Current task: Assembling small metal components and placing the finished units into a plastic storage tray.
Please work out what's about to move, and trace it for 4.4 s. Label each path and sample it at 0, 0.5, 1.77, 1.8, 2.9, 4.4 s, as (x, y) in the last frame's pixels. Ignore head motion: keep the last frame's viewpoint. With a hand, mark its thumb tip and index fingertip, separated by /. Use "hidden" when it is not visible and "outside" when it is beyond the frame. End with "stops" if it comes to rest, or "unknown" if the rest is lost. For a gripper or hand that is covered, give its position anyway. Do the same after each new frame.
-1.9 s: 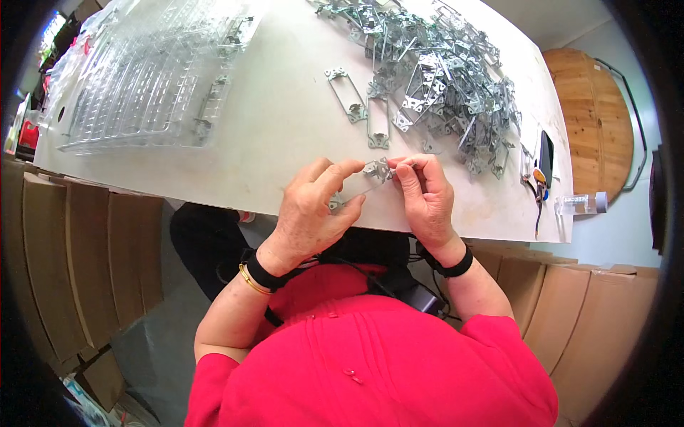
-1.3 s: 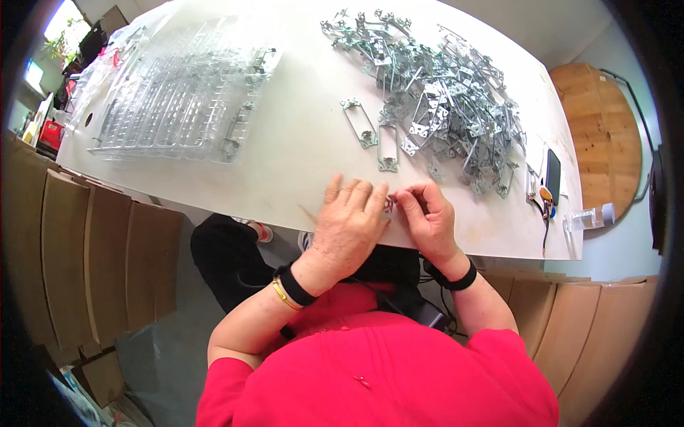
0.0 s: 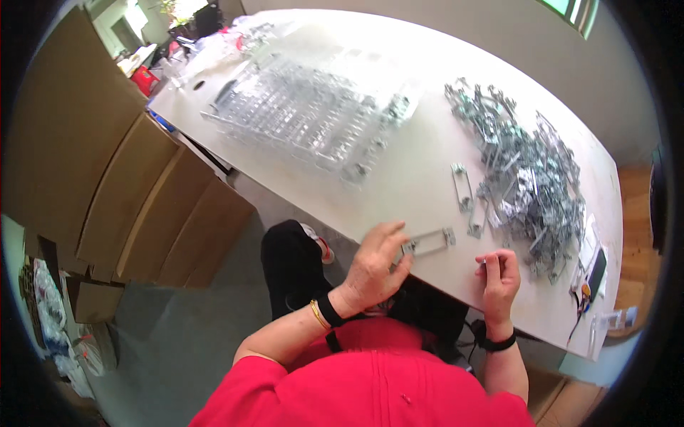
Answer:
rectangular metal bracket: (429, 243) (427, 238) (196, 108) (197, 107) hidden (225, 116)
left hand: (406, 255)/(407, 238) (399, 245)/(401, 234) (194, 122)/(194, 125) (189, 121)/(188, 123) (230, 116)/(229, 117) (221, 128)/(227, 114)

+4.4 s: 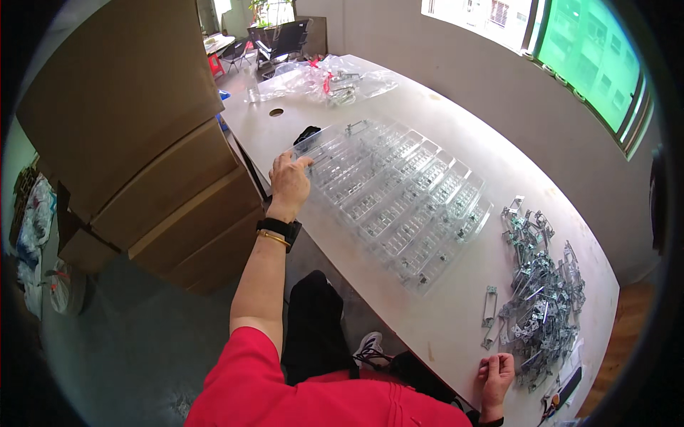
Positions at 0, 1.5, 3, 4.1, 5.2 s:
rectangular metal bracket: (489, 305) (481, 303) (468, 331) (468, 331) (465, 336)
left hand: (299, 173)/(309, 161) (469, 311)/(467, 309) (443, 338)/(454, 328) (430, 331)/(429, 330) (451, 347)/(457, 341)
right hand: (495, 355)/(494, 359) (478, 396)/(475, 395) (494, 390)/(491, 391) (498, 391)/(497, 394) (486, 387)/(484, 387)

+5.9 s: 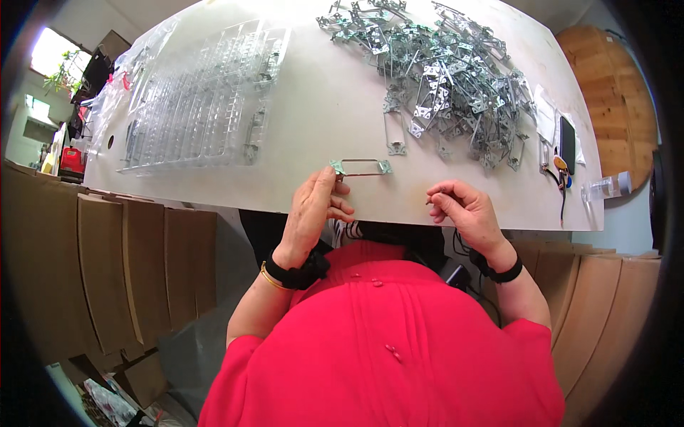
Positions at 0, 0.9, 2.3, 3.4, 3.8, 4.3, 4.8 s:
rectangular metal bracket: (360, 168) (361, 164) (385, 195) stops
thin metal pin tool: (429, 202) (412, 187) (415, 185) (414, 184) stops
left hand: (328, 170)/(342, 176) (345, 172)/(339, 161) (373, 209)/(373, 180) stops
right hand: (437, 197)/(429, 194) (414, 187)/(410, 183) (417, 181)/(423, 180) (418, 181)/(419, 179) stops

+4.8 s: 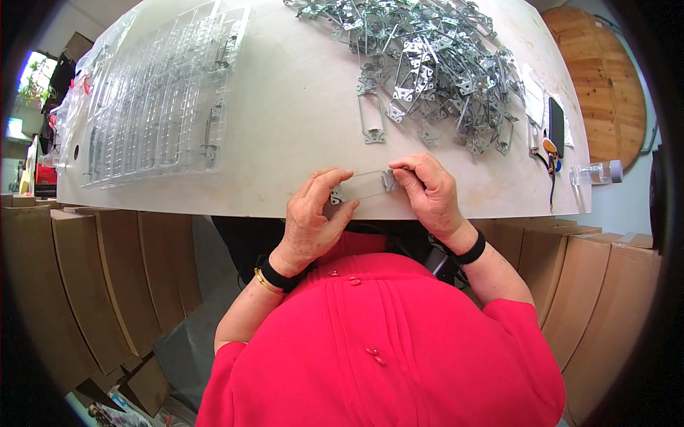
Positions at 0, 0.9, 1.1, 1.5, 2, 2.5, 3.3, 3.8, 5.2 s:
rectangular metal bracket: (362, 187) (356, 179) (356, 179) (356, 181) (356, 181) (356, 180) (355, 173) (357, 166) (346, 154)
right hand: (397, 171)/(399, 166) (400, 175)/(398, 168) (397, 176)/(398, 169) (393, 179)/(397, 173) (392, 180)/(396, 175) (392, 179)/(395, 174) (388, 185)/(391, 181) (390, 185)/(394, 181) (388, 185)/(385, 175)

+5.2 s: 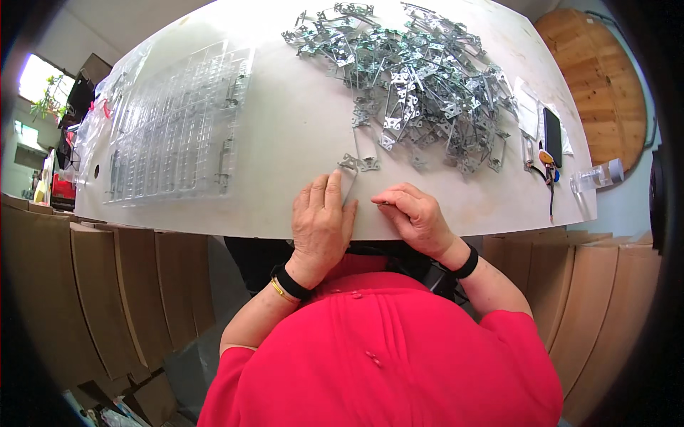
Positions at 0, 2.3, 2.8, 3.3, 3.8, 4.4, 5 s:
rectangular metal bracket: (343, 181) (368, 215) (367, 215) (368, 215) (362, 208) stops
thin metal pin tool: (379, 203) (390, 192) (390, 190) (392, 190) (389, 194) stops
left hand: (349, 202)/(336, 171) (364, 230)/(367, 200) (364, 230)/(368, 199) (364, 229)/(367, 199) (357, 223)/(356, 192) stops
right hand: (383, 208)/(378, 199) (395, 190)/(395, 185) (394, 191)/(393, 185) (398, 188)/(397, 185) (395, 193)/(397, 188) (390, 195)/(395, 191) (391, 196)/(392, 191)

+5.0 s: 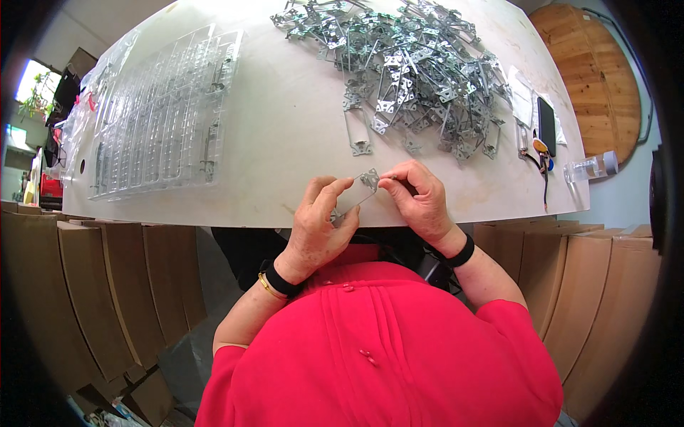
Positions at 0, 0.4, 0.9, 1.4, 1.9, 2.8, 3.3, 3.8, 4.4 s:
rectangular metal bracket: (353, 196) (353, 196) (356, 197) (358, 196) (357, 196) (338, 175) (298, 174) (305, 163) (124, 154)
thin metal pin tool: (379, 179) (380, 180) (379, 182) (385, 178) (390, 178) (395, 180) (396, 179) (401, 173) (402, 169)
left hand: (351, 211)/(351, 178) (351, 210)/(351, 177) (352, 211)/(351, 179) (355, 211)/(352, 179) (354, 205)/(350, 187) (373, 178)/(354, 177) (315, 196)/(310, 193) (312, 197)/(311, 186) (118, 160)/(117, 153)
right hand: (385, 182)/(386, 177) (382, 182)/(388, 179) (383, 185)/(388, 181) (386, 180)/(394, 177) (397, 174)/(395, 169) (400, 174)/(397, 173) (400, 172)/(398, 172) (404, 164)/(403, 164) (403, 157)/(402, 160)

